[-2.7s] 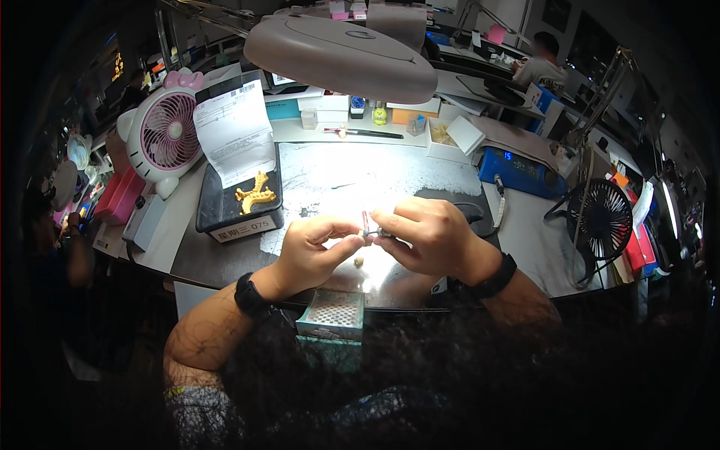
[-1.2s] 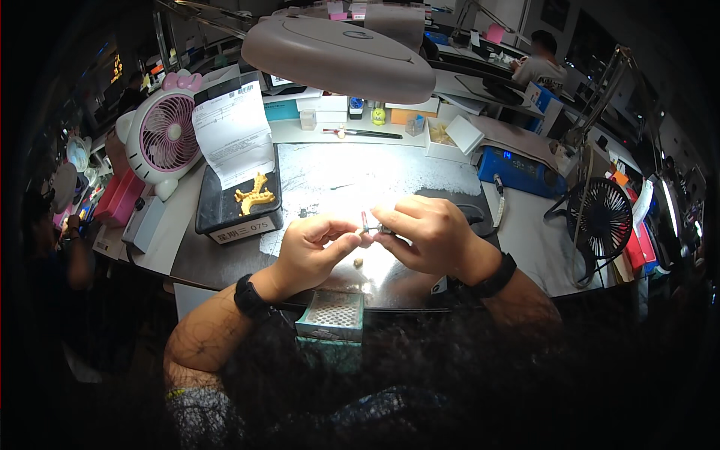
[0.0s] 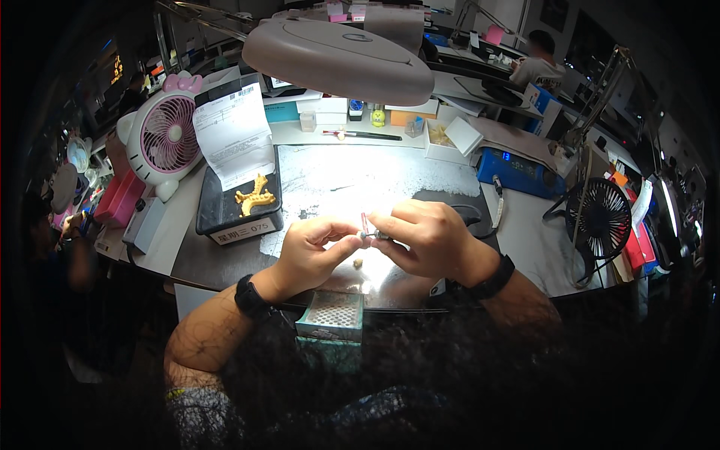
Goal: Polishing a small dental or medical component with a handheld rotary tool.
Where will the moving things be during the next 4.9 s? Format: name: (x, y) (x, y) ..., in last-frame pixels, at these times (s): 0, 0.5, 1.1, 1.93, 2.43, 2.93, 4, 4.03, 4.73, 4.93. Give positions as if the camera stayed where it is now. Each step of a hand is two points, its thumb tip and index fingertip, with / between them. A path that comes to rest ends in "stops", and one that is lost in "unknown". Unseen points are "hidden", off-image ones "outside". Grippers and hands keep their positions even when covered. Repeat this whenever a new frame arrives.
black rotary handpiece: (384, 236) (435, 214) (452, 217) stops
small dental crown: (358, 263) (358, 263) (358, 263) (371, 228) (364, 228) (364, 229) (363, 230) (363, 230) (361, 237) (361, 237)
right hand: (379, 241)/(377, 222) (389, 221)/(391, 209) (378, 239)/(377, 224) (378, 231)/(378, 227) (369, 229)/(369, 230) (368, 227)/(364, 229) (368, 239)/(366, 228) (367, 239)/(366, 228) (365, 245)/(367, 237) (365, 244)/(369, 238)

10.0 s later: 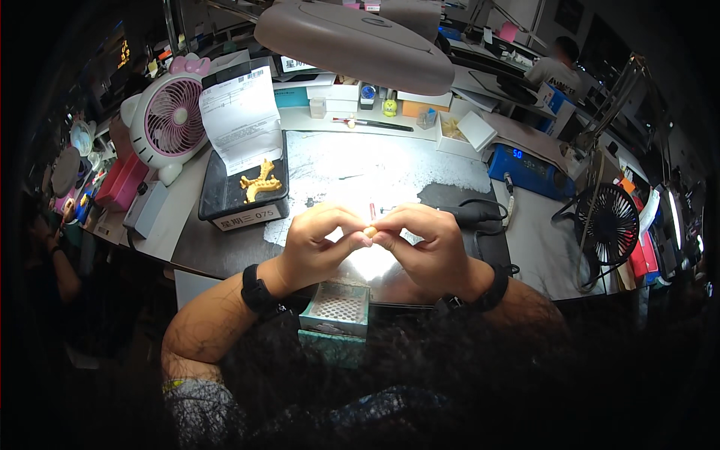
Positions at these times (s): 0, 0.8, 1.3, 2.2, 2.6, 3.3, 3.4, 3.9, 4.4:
left hand: (368, 240)/(363, 234) (366, 236)/(363, 228) (362, 230)/(361, 221) (367, 232)/(365, 221) (367, 231)/(371, 222) (365, 233)/(368, 224) (364, 232)/(368, 222) (366, 231)/(374, 217) (363, 232)/(366, 221)

